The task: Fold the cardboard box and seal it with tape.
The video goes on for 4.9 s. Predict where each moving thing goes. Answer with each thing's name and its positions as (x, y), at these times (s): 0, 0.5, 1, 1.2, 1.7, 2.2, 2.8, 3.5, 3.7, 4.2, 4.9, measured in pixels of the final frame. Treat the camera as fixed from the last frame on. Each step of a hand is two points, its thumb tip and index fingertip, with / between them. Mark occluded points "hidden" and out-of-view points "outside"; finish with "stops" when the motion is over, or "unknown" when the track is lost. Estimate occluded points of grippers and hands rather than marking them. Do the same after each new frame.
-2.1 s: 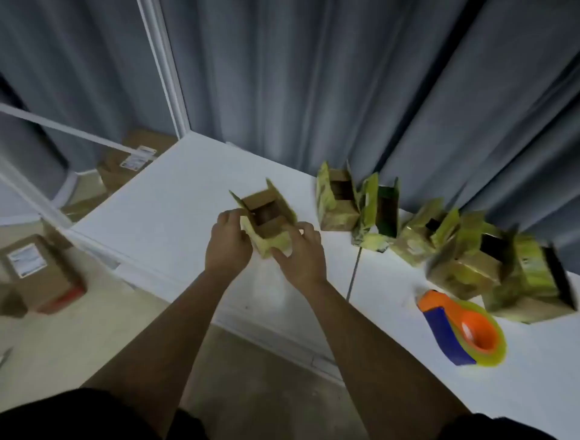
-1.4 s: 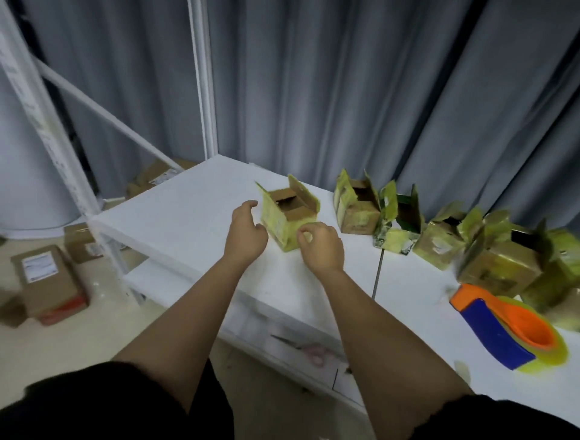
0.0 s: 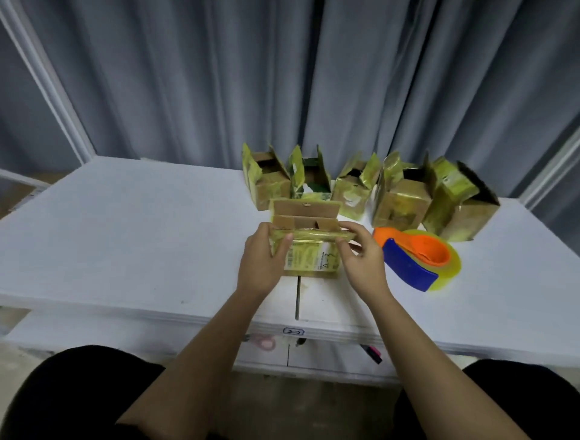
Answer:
small yellow-green cardboard box: (306, 243) (318, 238) (315, 238) (316, 241) (322, 239) (325, 239) (336, 235) (313, 235) stops
orange and blue tape dispenser with tape roll: (419, 258) (419, 258) (419, 258) (419, 258) (419, 258) (419, 258) (411, 251) (430, 238) (432, 233) (408, 219) (364, 184)
left hand: (292, 231)/(284, 235) (297, 227)/(278, 212) (299, 230)/(271, 206) (300, 230)/(285, 205) (318, 221)/(311, 200) (331, 240)/(308, 227) (345, 237)/(324, 207) (404, 249)/(378, 219) (406, 244)/(385, 218) (373, 232)/(360, 215) (267, 177)/(270, 178)
right hand: (340, 238)/(337, 223) (348, 231)/(360, 210) (340, 231)/(337, 192) (341, 233)/(331, 226) (330, 216)/(333, 221) (339, 211)/(331, 206) (397, 255)/(415, 239) (425, 242)/(441, 218) (428, 236)/(445, 211) (406, 222)/(422, 190) (361, 170)/(359, 159)

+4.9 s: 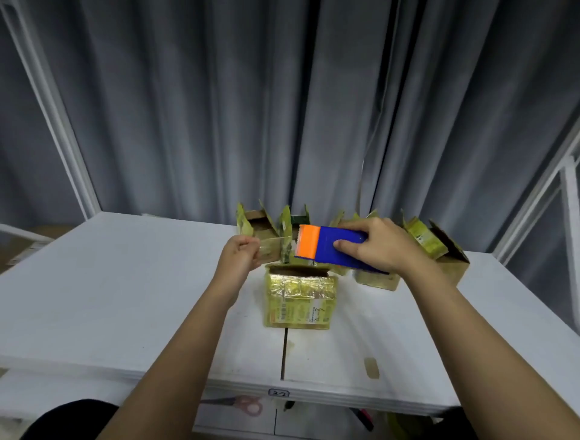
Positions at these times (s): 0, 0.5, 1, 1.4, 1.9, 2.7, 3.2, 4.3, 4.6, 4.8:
orange and blue tape dispenser with tape roll: (341, 248) (323, 248) (324, 251) (321, 249) (319, 262) (323, 260) (326, 254) (320, 258) (324, 264) (324, 264)
left hand: (256, 240)/(258, 241) (254, 252)/(256, 261) (265, 249)/(261, 258) (281, 286)/(260, 264) (277, 284)/(262, 264) (290, 268)/(268, 267) (292, 268)/(266, 265) (279, 268)/(263, 267) (262, 260)/(265, 265) (258, 266)/(258, 274)
right hand: (336, 237)/(335, 227) (300, 233)/(310, 231) (311, 228)/(310, 238) (306, 228)/(309, 238) (302, 244)/(300, 240) (301, 244)/(320, 239) (318, 237)/(329, 243) (297, 226)/(312, 235) (307, 234)/(317, 243) (307, 234)/(316, 242)

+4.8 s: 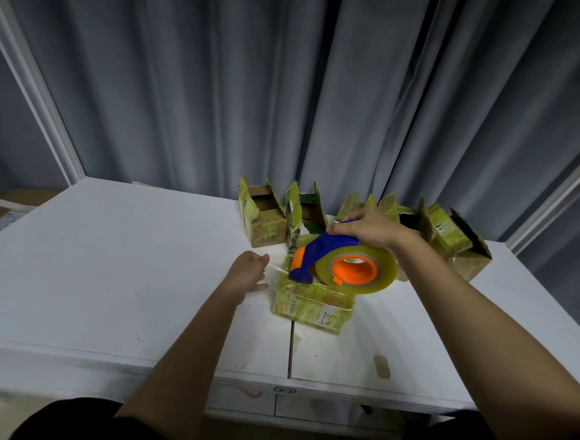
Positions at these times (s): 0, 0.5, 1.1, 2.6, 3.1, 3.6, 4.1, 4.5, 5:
orange and blue tape dispenser with tape roll: (343, 262) (342, 263) (340, 264) (344, 258) (351, 259) (351, 266) (358, 265) (380, 270) (383, 278)
left hand: (265, 254)/(264, 263) (269, 266)/(265, 277) (270, 285)/(273, 283) (313, 298)/(303, 256) (311, 298)/(303, 257) (313, 300)/(303, 258) (311, 302)/(301, 257) (316, 300)/(301, 257) (311, 299)/(308, 257)
right hand: (325, 225)/(334, 234) (323, 227)/(332, 235) (319, 229)/(332, 237) (349, 254)/(327, 216) (358, 258)/(330, 217) (350, 268)/(333, 230) (371, 276)/(344, 233) (397, 282)/(372, 236) (401, 288)/(373, 244)

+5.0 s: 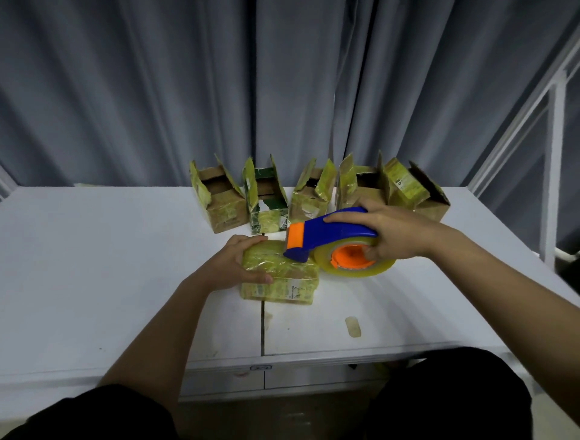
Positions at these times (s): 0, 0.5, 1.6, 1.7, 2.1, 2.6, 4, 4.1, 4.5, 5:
small yellow-green cardboard box: (279, 273) (281, 271) (283, 272) (282, 271) (283, 270) (284, 271) (286, 272) (288, 272) (284, 271) (250, 270)
orange and blue tape dispenser with tape roll: (339, 243) (359, 259) (361, 272) (360, 270) (361, 270) (365, 259) (371, 268) (373, 267) (378, 275) (351, 269)
left hand: (273, 276)/(268, 235) (278, 281)/(270, 238) (276, 282)/(273, 236) (276, 282)/(273, 236) (279, 281)/(283, 234) (304, 286)/(289, 240) (309, 281)/(312, 249) (306, 281)/(311, 247) (325, 283)/(307, 248) (287, 288)/(282, 242)
right hand: (358, 250)/(325, 211) (377, 266)/(351, 228) (378, 285)/(362, 243) (376, 285)/(362, 243) (365, 280)/(360, 250) (372, 270)/(351, 231) (363, 263)/(328, 252) (364, 262)/(328, 251) (375, 280)/(350, 243) (353, 278)/(337, 232)

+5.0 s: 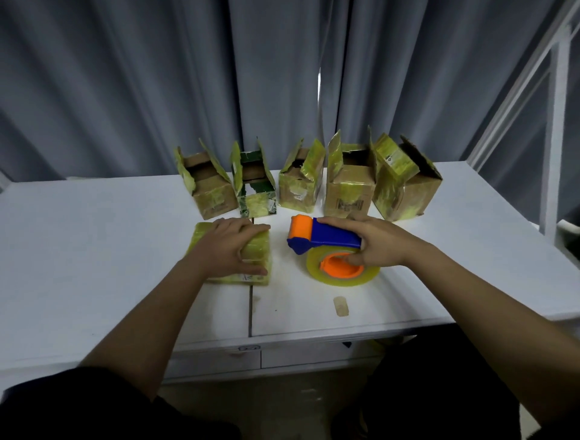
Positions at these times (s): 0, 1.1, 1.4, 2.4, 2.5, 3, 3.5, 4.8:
small yellow-green cardboard box: (236, 254) (197, 257) (198, 256) (199, 255) (198, 256) (201, 259) (196, 256) (216, 252)
orange and blue tape dispenser with tape roll: (333, 249) (299, 244) (289, 246) (289, 235) (300, 236) (308, 248) (305, 254) (302, 247)
left hand: (268, 270)/(267, 225) (234, 271)/(238, 224) (236, 272)/(238, 227) (241, 256)/(228, 230) (240, 253)/(228, 229) (218, 236)/(227, 225) (211, 241)/(223, 219) (199, 221)/(198, 213)
right hand: (337, 257)/(319, 212) (297, 243)/(266, 215) (283, 239)/(256, 227) (298, 247)/(272, 219) (314, 251)/(286, 226) (312, 280)/(291, 255) (229, 247)/(241, 229) (295, 264)/(308, 260)

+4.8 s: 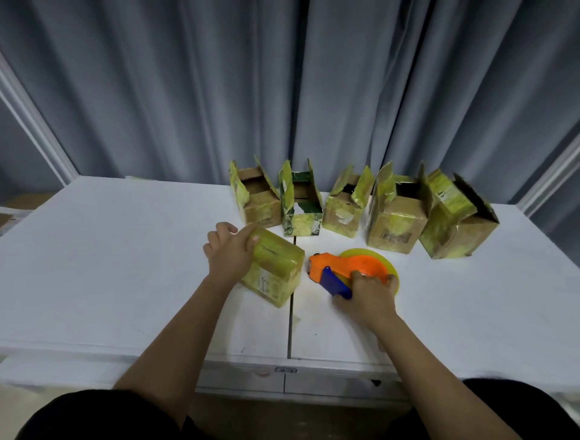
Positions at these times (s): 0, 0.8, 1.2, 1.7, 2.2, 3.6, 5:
orange and blue tape dispenser with tape roll: (352, 274) (367, 246) (342, 257) (338, 265) (333, 273) (336, 263) (330, 241)
left hand: (253, 234)/(250, 226) (295, 224)/(300, 206) (307, 215)/(310, 217) (301, 209)/(303, 214) (273, 204)/(274, 209) (243, 272)/(245, 275) (259, 267)/(265, 285)
right hand: (339, 289)/(353, 287) (355, 266)/(365, 250) (335, 275)/(345, 259) (333, 280)/(337, 266) (331, 272)/(348, 278) (318, 257)/(344, 243) (310, 235)/(326, 222)

